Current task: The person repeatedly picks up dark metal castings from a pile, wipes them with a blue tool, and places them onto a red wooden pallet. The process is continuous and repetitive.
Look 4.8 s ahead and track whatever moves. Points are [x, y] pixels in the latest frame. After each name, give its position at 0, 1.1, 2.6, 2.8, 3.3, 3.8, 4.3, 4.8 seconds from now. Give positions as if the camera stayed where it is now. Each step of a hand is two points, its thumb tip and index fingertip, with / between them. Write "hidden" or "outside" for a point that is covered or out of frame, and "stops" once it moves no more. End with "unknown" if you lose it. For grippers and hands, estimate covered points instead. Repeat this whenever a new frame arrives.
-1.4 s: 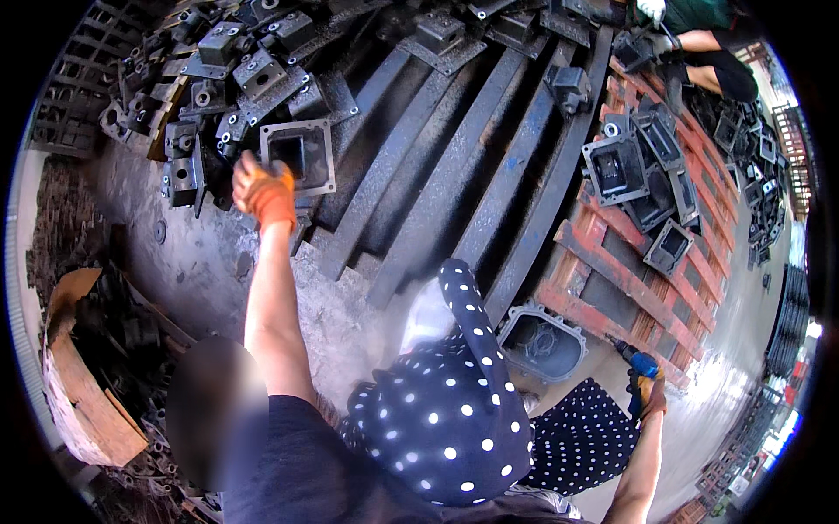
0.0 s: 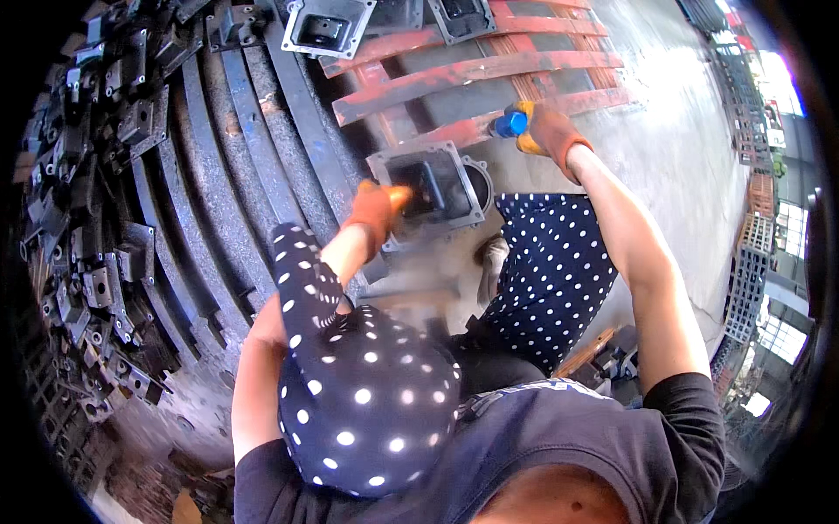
blue cordless drill: [513, 124] [549, 121] [553, 121] [552, 122] [550, 123] [548, 128] [541, 128] [531, 126]
square hollow metal casting: [426, 189] [437, 204] stops
dark flanged metal casting with ports: [135, 255] [135, 255] [198, 268] [201, 267] [206, 263] [184, 213] [172, 176] [191, 206]
left hand: [405, 198]/[385, 189] [171, 251]/[155, 276] [206, 286]/[198, 303] [177, 312]/[187, 314] [173, 296]/[188, 296] [194, 226]/[177, 228] [177, 198]/[160, 191] [210, 252]/[191, 237]
right hand: [530, 129]/[534, 120] [547, 121]/[539, 115] [554, 125]/[544, 116] [551, 124]/[542, 116] [549, 120]/[539, 116] [551, 133]/[538, 120] [545, 137]/[534, 122] [548, 143]/[539, 122]

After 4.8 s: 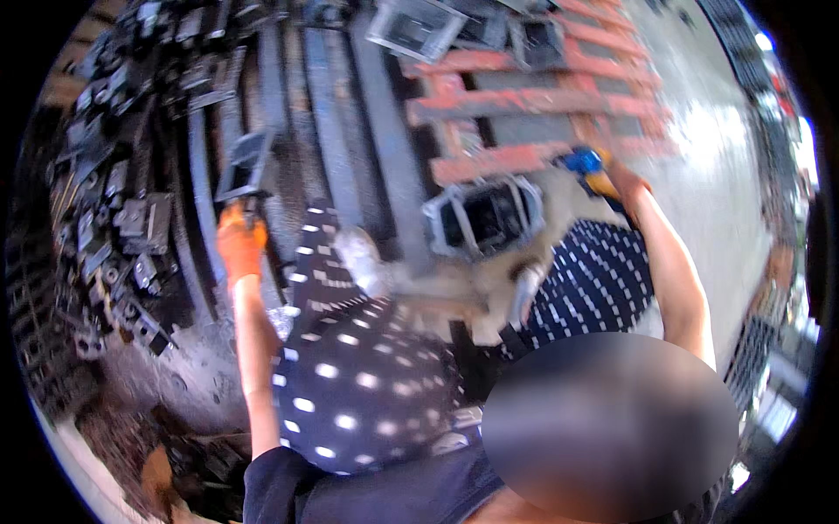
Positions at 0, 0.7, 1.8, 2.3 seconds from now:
blue cordless drill: [583, 162] [541, 169] [551, 168] [531, 165]
dark flanged metal casting with ports: [246, 168] [307, 250] hidden hidden
left hand: [255, 217]/[240, 198] [197, 279]/[187, 223] [378, 235]/[385, 194] [303, 191]/[295, 162]
right hand: [596, 181]/[591, 161] [564, 192]/[552, 166] [571, 186]/[562, 164] [559, 187]/[552, 165]

